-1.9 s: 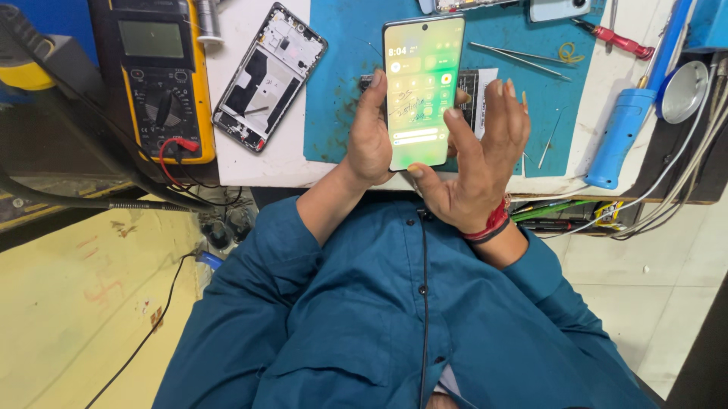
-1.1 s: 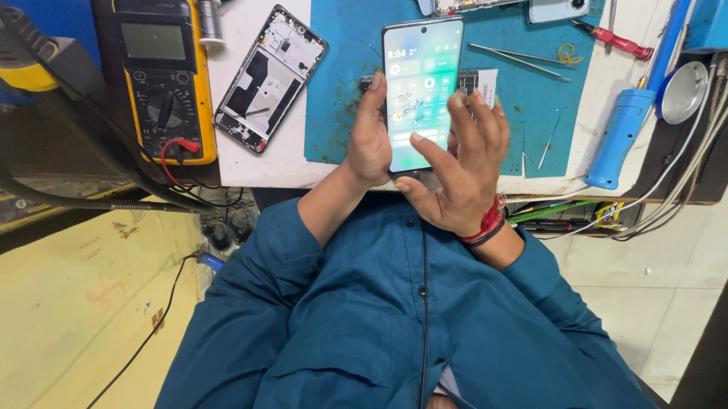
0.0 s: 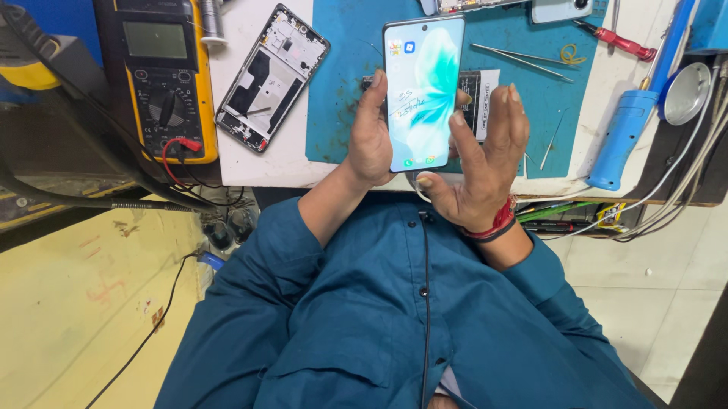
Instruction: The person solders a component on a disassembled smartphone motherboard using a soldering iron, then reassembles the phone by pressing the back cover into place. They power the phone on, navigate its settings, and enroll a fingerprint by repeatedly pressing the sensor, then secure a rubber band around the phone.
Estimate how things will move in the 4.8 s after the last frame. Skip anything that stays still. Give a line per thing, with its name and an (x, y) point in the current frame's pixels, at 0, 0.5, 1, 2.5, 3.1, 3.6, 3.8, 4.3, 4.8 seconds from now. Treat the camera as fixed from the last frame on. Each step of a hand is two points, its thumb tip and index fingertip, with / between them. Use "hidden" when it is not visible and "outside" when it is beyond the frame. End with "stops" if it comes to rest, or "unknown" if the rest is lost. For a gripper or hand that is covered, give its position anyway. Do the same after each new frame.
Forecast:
right hand: (419, 176)/(453, 112) (419, 130)/(454, 81) (420, 135)/(453, 83) (421, 159)/(455, 95) (423, 182)/(433, 130) (426, 177)/(441, 117) (420, 178)/(431, 118) (432, 191)/(431, 135) (434, 173)/(447, 92)

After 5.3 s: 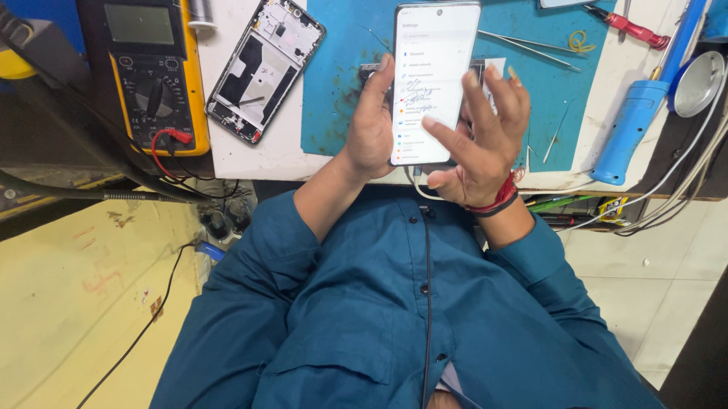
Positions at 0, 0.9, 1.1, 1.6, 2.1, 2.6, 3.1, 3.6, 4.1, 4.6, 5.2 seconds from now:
right hand: (429, 181)/(425, 119) (425, 183)/(427, 132) (426, 166)/(437, 94) (427, 170)/(433, 111) (443, 178)/(448, 123) (447, 184)/(442, 140) (423, 174)/(431, 108) (429, 196)/(430, 143) (423, 201)/(425, 147) (424, 181)/(433, 118) (426, 176)/(441, 111)

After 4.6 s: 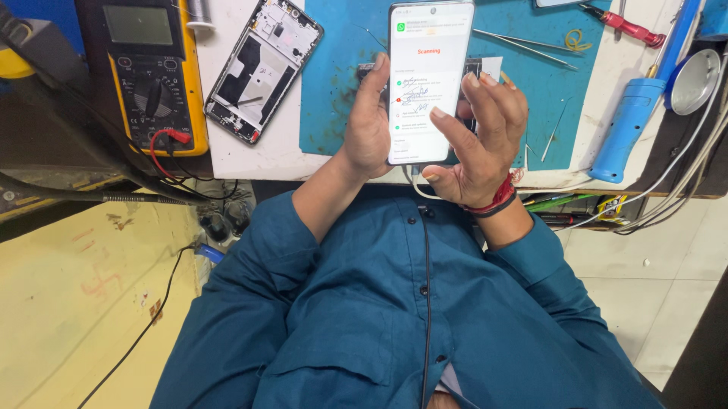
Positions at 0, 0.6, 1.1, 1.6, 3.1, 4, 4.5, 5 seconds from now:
right hand: (423, 175)/(432, 112) (425, 169)/(440, 105) (420, 164)/(446, 87) (431, 174)/(457, 105) (428, 178)/(464, 109) (423, 203)/(438, 151) (403, 206)/(420, 145) (398, 206)/(413, 150)

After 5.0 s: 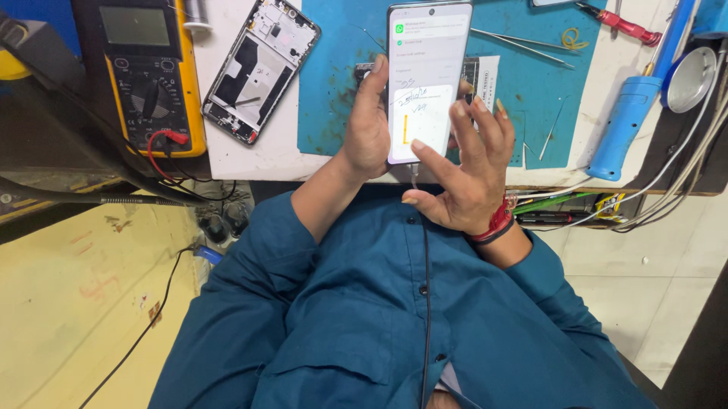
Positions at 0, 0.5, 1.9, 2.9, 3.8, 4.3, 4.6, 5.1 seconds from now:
smartphone with lit screen: (425, 83) (428, 83) (423, 82) (399, 69) (411, 72) stops
left hand: (378, 62)/(446, 60) (378, 57)/(457, 75) (372, 58)/(453, 67) (338, 46)/(441, 57) (357, 50)/(443, 52) (340, 46)/(444, 58) (341, 47)/(445, 60) (326, 56)/(440, 57)
right hand: (400, 197)/(415, 141) (419, 181)/(432, 141) (438, 173)/(460, 137) (436, 154)/(420, 129) (428, 143)/(420, 112) (430, 155)/(418, 110) stops

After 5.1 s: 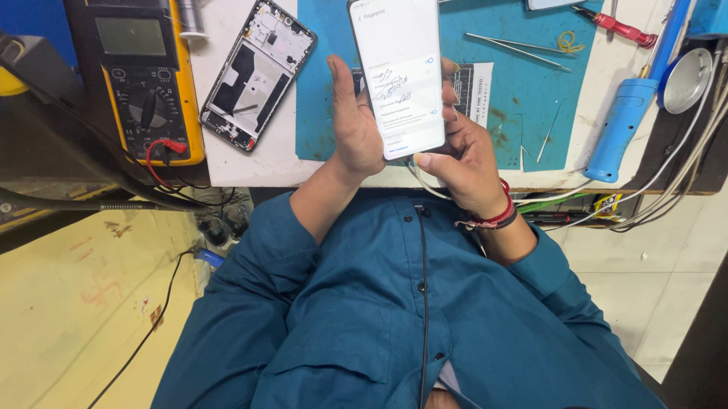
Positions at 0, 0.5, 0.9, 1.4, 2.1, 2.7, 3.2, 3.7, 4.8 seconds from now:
left hand: (321, 62)/(434, 61) (319, 62)/(431, 57) (319, 61)/(431, 56) (317, 64)/(432, 58) (307, 74)/(434, 62) (307, 75)/(434, 69) (304, 71)/(435, 68) (308, 71)/(434, 68) (315, 78)/(431, 63)
right hand: (424, 159)/(415, 115) (417, 153)/(413, 114) (414, 148)/(411, 111) (422, 147)/(412, 115) (415, 143)/(412, 112) (422, 158)/(414, 117) (444, 132)/(421, 115) (422, 147)/(414, 119) (436, 127)/(416, 115)

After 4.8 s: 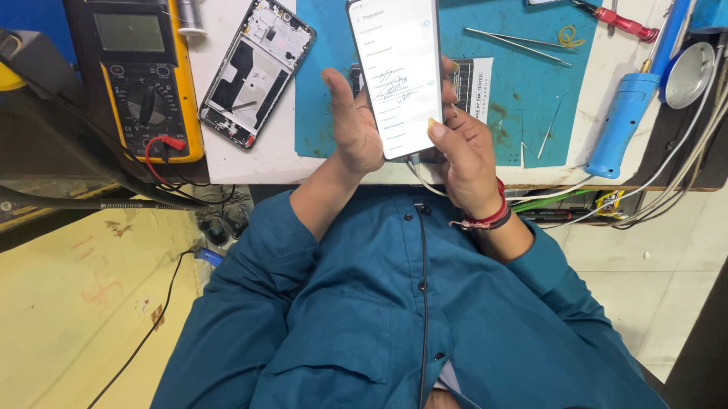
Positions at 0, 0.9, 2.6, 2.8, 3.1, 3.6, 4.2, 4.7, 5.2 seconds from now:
right hand: (437, 125)/(416, 113) (425, 148)/(412, 123) (412, 140)/(411, 117) stops

